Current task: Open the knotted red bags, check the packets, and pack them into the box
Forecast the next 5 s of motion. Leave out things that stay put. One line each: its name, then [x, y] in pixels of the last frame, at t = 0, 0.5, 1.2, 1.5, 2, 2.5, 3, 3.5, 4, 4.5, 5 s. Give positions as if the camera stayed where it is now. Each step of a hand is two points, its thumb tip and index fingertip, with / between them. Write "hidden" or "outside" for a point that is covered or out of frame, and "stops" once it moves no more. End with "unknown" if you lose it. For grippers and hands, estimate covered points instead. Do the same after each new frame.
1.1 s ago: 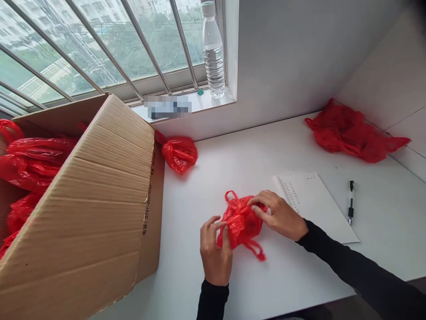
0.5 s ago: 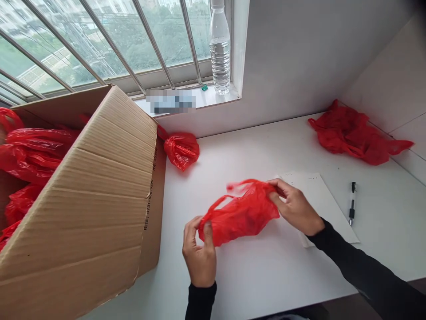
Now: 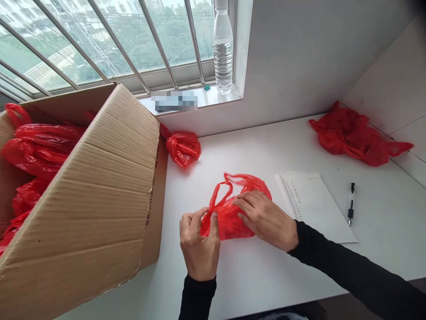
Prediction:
red plastic bag of small packets: [236, 212] [235, 218] [241, 218] [233, 220] [233, 222] [233, 225] [234, 223] [237, 222] [242, 220] [237, 226] [243, 252]
left hand: [215, 214]/[211, 211] [207, 221]/[208, 221] [219, 226]/[214, 229] [201, 220]/[210, 222] [204, 224]/[202, 215] [202, 224]/[202, 216] [202, 221]/[206, 224] [214, 230]/[207, 217] [222, 247]/[219, 222] [200, 237]/[214, 239] [209, 221]/[225, 232]
right hand: [243, 213]/[235, 209] [253, 217]/[247, 220] [252, 218]/[243, 215] [246, 224]/[237, 219] [229, 229]/[238, 228] [234, 211]/[240, 212] [257, 216]/[249, 214] [246, 218]/[247, 214] [249, 202]/[250, 182] [266, 208]/[260, 211] [271, 236]/[269, 236]

